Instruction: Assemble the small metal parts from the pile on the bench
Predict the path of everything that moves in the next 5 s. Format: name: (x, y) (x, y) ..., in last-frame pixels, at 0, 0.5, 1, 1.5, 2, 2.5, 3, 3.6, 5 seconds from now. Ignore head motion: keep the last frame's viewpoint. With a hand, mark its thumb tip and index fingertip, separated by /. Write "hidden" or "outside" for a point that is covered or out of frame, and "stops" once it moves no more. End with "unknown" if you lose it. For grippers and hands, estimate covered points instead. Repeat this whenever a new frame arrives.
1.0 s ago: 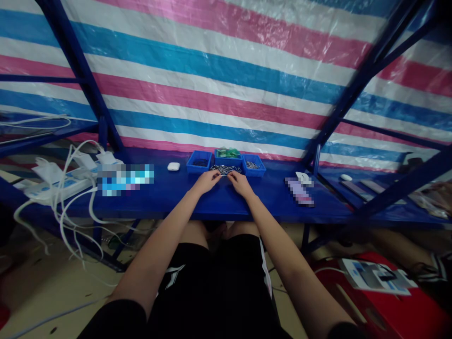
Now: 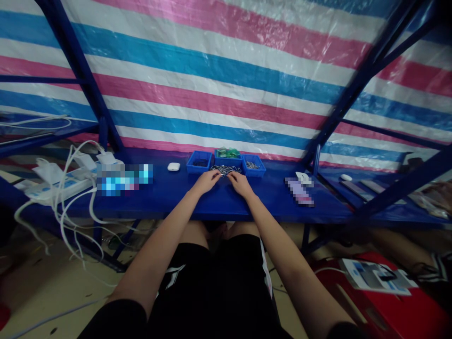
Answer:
right hand: (229, 176)/(227, 178) (229, 176)/(227, 178) (229, 176)/(227, 178) (229, 176)/(227, 178) (229, 176)/(227, 178) (228, 179)/(225, 179) (235, 173)/(236, 163) (228, 180)/(226, 177) (225, 179)/(223, 179)

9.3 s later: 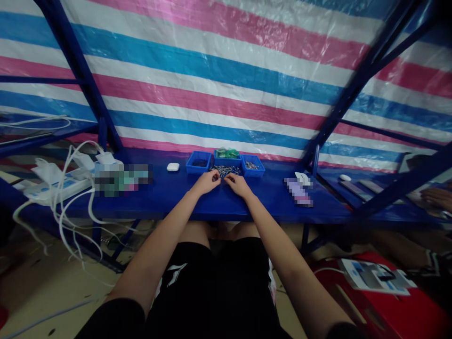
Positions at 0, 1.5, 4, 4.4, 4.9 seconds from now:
right hand: (225, 179)/(223, 180) (227, 178)/(226, 179) (214, 177)/(206, 172) (224, 179)/(221, 179) (225, 181)/(223, 183)

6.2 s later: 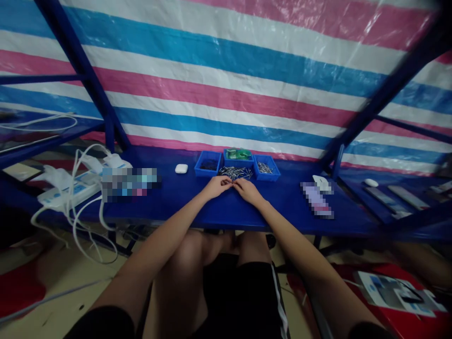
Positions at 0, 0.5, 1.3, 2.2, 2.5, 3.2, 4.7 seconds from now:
right hand: (234, 186)/(233, 187) (234, 187)/(232, 188) (238, 185)/(235, 186) (240, 184)/(238, 183) (239, 186)/(237, 186) (241, 185)/(239, 182) (243, 185)/(240, 179)

